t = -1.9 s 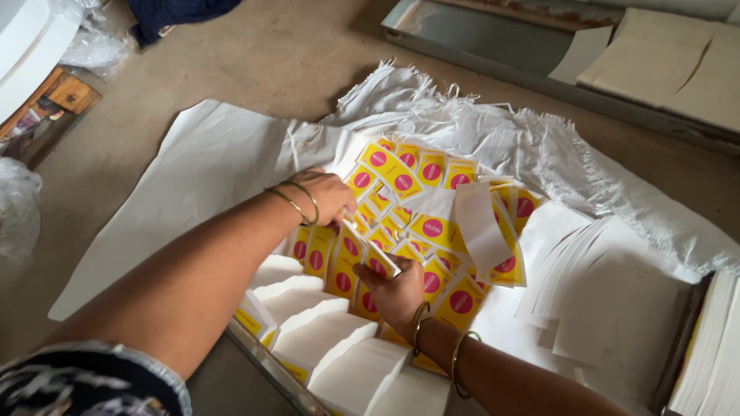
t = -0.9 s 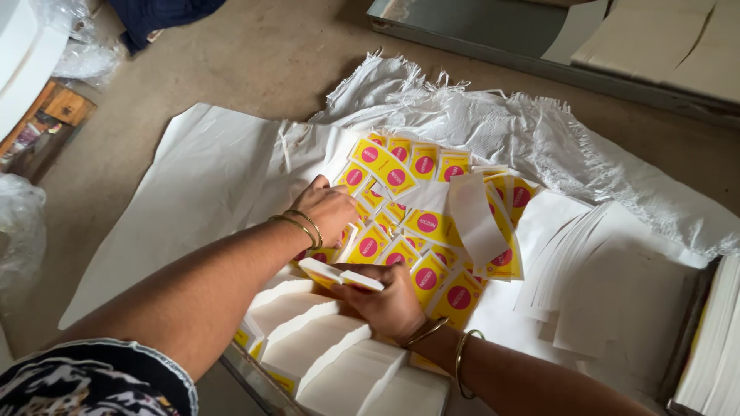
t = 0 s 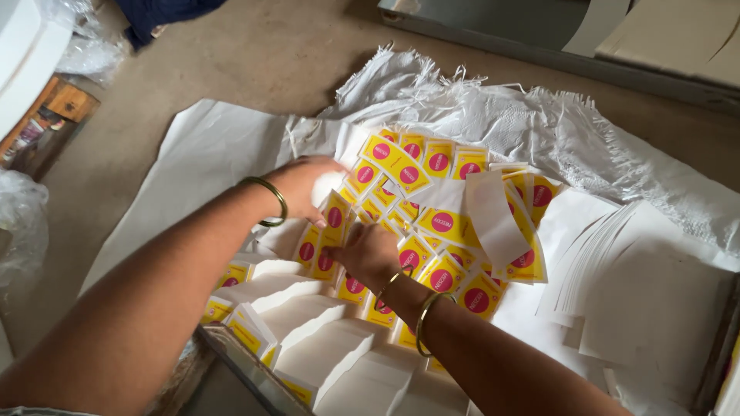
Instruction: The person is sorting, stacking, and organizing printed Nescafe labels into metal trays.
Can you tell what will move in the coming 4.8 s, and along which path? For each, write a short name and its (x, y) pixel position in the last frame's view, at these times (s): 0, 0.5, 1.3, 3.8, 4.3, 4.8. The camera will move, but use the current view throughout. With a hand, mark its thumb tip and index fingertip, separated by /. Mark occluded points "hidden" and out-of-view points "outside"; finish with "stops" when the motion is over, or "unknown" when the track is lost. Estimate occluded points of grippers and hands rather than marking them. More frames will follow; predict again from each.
stack of yellow Nescafe labels: (333, 237) (326, 238) (316, 239) outside outside hidden
left hand: (314, 226)/(333, 187) (310, 230)/(308, 211) (314, 241)/(321, 220) unknown
right hand: (325, 254)/(344, 250) (335, 247)/(340, 250) (333, 254)/(340, 255) outside unknown

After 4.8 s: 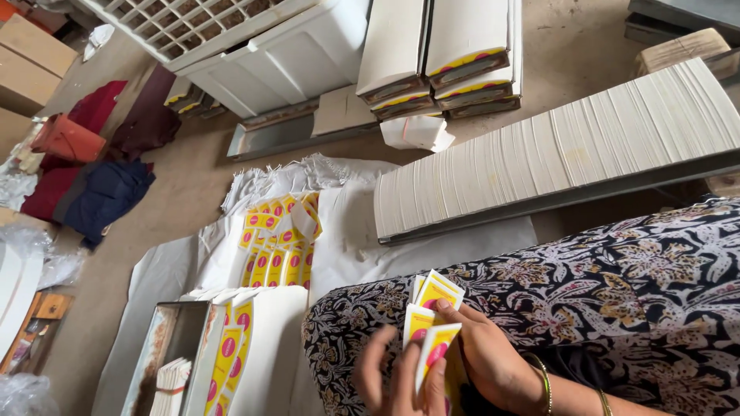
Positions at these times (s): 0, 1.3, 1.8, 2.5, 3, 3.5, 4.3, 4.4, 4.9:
stack of yellow Nescafe labels: (432, 329) (337, 345) (320, 372) (316, 363) (311, 363) (300, 385) (313, 391) (315, 391) (316, 399)
left hand: (436, 358)/(413, 338) (307, 370)/(292, 336) outside/(263, 397) (289, 356)/(284, 335) (294, 356)/(293, 347) outside/(263, 385) (288, 410)/(286, 389) outside/(261, 398) outside/(261, 389)
right hand: (442, 304)/(420, 310) (353, 357)/(355, 282) (351, 376)/(325, 339) (326, 371)/(301, 349) (307, 390)/(294, 326) (331, 388)/(311, 351) (354, 385)/(314, 350) (353, 381)/(317, 351) (346, 383)/(318, 360)

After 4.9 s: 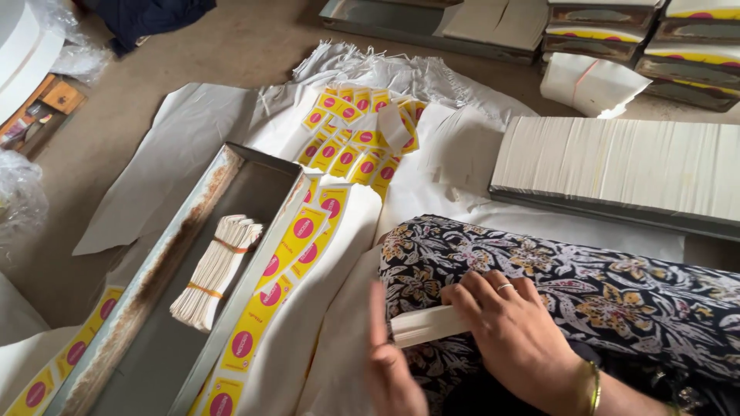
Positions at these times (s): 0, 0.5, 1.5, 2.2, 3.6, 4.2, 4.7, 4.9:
stack of yellow Nescafe labels: (430, 325) (495, 305) (420, 299) (449, 311) outside outside outside outside
left hand: (367, 348)/(364, 287) (452, 284)/(439, 259) (398, 312)/(383, 268) (421, 287)/(416, 261) outside outside outside outside
right hand: (474, 324)/(445, 287) (558, 256)/(491, 249) (464, 309)/(447, 266) (464, 326)/(449, 281) outside outside outside outside

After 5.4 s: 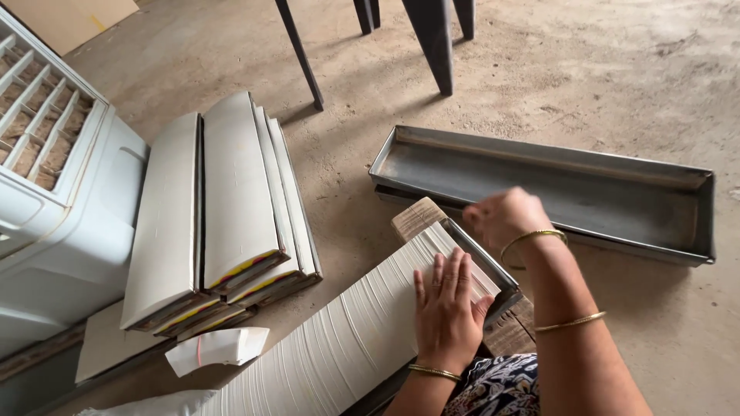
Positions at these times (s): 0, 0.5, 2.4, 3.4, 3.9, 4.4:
left hand: (493, 295)/(464, 253) (495, 297)/(435, 246) outside outside outside outside
right hand: (469, 216)/(472, 211) (471, 236)/(457, 237) outside outside outside outside

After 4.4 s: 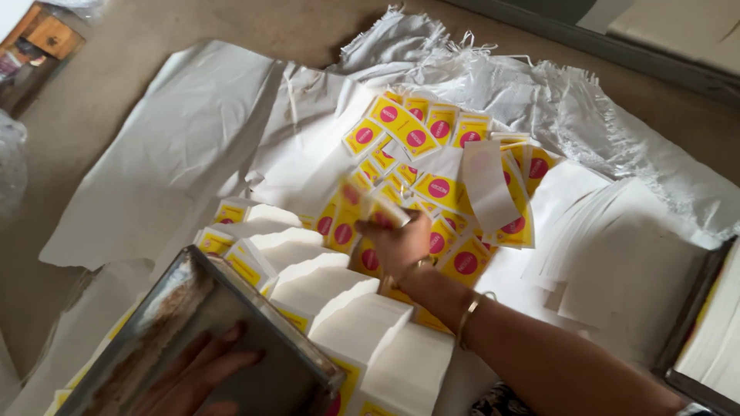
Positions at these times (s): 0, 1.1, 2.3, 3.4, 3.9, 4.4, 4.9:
stack of yellow Nescafe labels: (377, 210) (367, 217) (370, 126) outside hidden hidden outside
left hand: (238, 408)/(248, 359) outside/(263, 358) outside/(256, 375) outside unknown
right hand: (366, 221)/(379, 208) (362, 223)/(370, 220) (379, 169)/(379, 179) unknown

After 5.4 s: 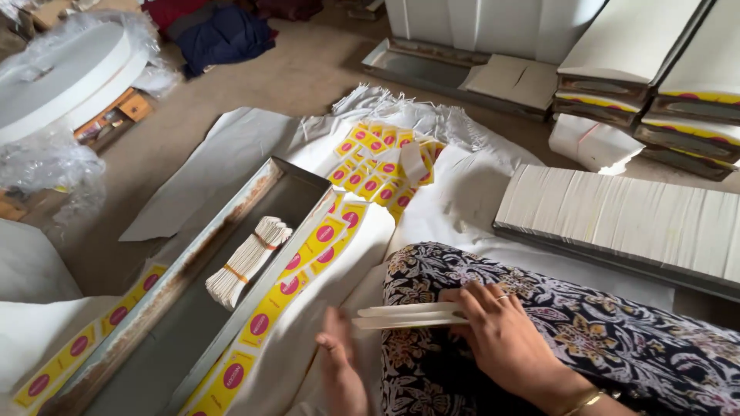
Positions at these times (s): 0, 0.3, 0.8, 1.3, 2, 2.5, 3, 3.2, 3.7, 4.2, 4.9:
stack of yellow Nescafe labels: (410, 315) (425, 314) (472, 308) (458, 314) (428, 316) (426, 325) (635, 267) outside outside outside outside
left hand: (341, 334)/(343, 302) (355, 336)/(376, 297) (465, 305)/(428, 260) (437, 287)/(428, 266) (376, 288)/(389, 265) (427, 336)/(418, 304) (574, 257)/(597, 248) outside outside outside outside
right hand: (465, 331)/(452, 291) (458, 332)/(449, 295) (473, 320)/(468, 283) (461, 335)/(449, 272) (440, 331)/(449, 298) (447, 336)/(439, 308) (692, 290)/(671, 271) outside outside outside outside

